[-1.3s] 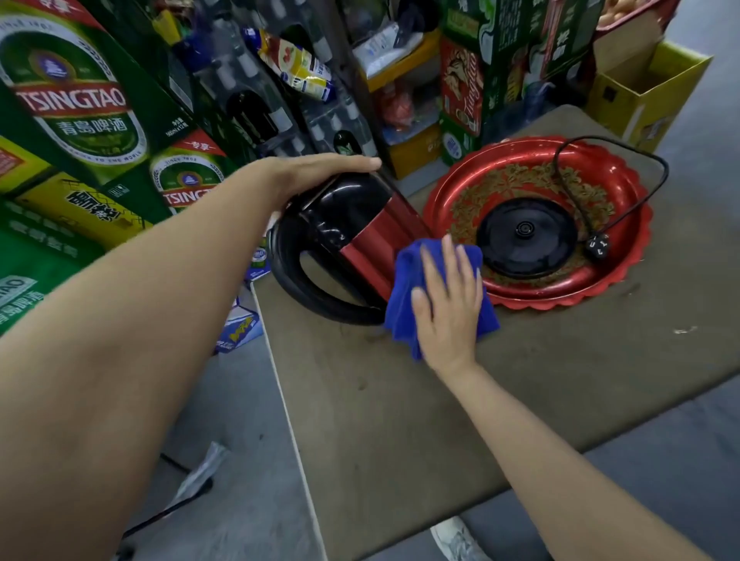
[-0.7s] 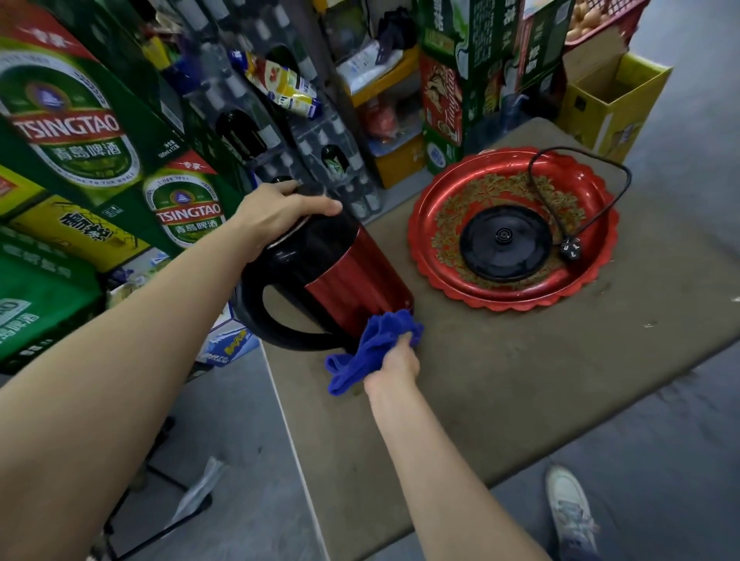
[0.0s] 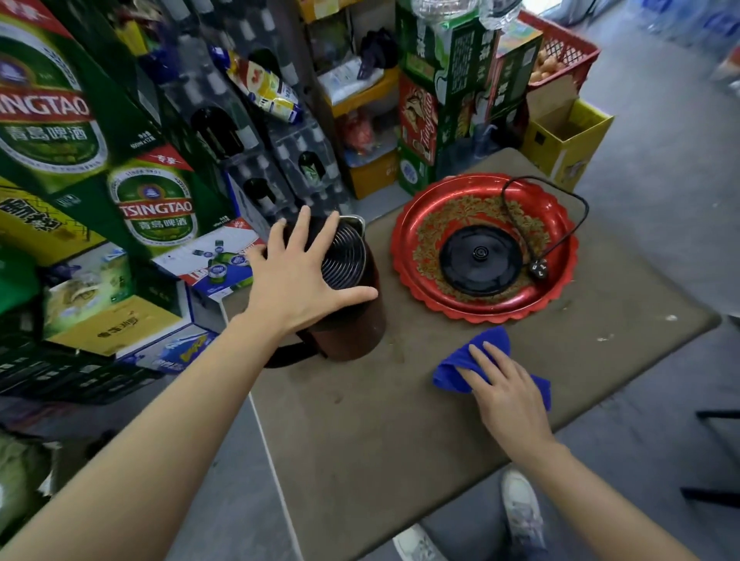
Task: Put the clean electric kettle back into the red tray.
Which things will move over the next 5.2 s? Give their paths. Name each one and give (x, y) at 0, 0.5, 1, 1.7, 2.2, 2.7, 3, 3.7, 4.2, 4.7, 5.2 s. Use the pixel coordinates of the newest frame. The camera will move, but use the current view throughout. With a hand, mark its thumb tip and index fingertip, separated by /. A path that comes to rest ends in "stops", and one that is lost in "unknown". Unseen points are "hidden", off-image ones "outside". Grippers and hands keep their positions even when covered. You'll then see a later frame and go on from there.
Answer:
red and black electric kettle: (333, 295) (326, 291) (348, 269) (492, 203) (493, 205) (492, 199) (488, 199) (484, 211) (484, 211) (426, 233) (290, 273)
blue cloth: (486, 368) (577, 339) (605, 333) (585, 335) stops
round red tray: (484, 246) (484, 246) (484, 246) (484, 246) (484, 246) (484, 246) (484, 246) (484, 246) (483, 257) (427, 271) (312, 314)
left hand: (375, 288)/(337, 213) (269, 330)/(251, 300) (307, 274)/(291, 260) (482, 199)/(459, 189) (503, 214)/(470, 179) (513, 219)/(479, 182) (509, 220)/(471, 181) (455, 242)/(433, 210) (405, 271)/(380, 253) (363, 308)/(331, 280) (266, 368)/(234, 346)
right hand: (489, 396)/(469, 370) (579, 359)/(562, 350) (558, 333)/(561, 321) (520, 216)/(558, 162) (530, 217)/(555, 174) (525, 221)/(548, 182) (524, 219)/(542, 179) (528, 238)/(545, 201) (551, 267)/(564, 242) (496, 265)/(498, 228) (383, 284)/(376, 250)

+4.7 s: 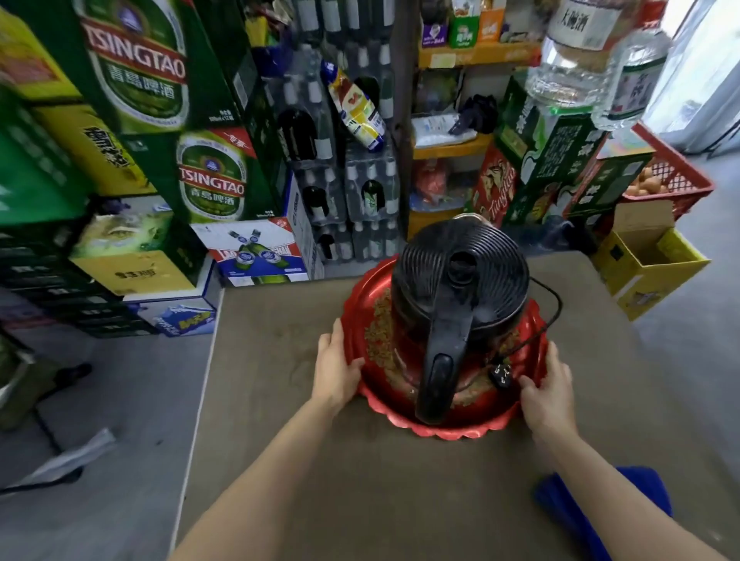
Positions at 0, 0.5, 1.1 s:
red and black electric kettle: (456, 310) (295, 294) (286, 297)
round red tray: (443, 349) (306, 343) (292, 336)
left hand: (360, 358)/(339, 315) (234, 379)/(215, 342) (231, 373)/(204, 341)
right hand: (524, 375)/(542, 335) (391, 342)/(399, 303) (377, 340)/(381, 308)

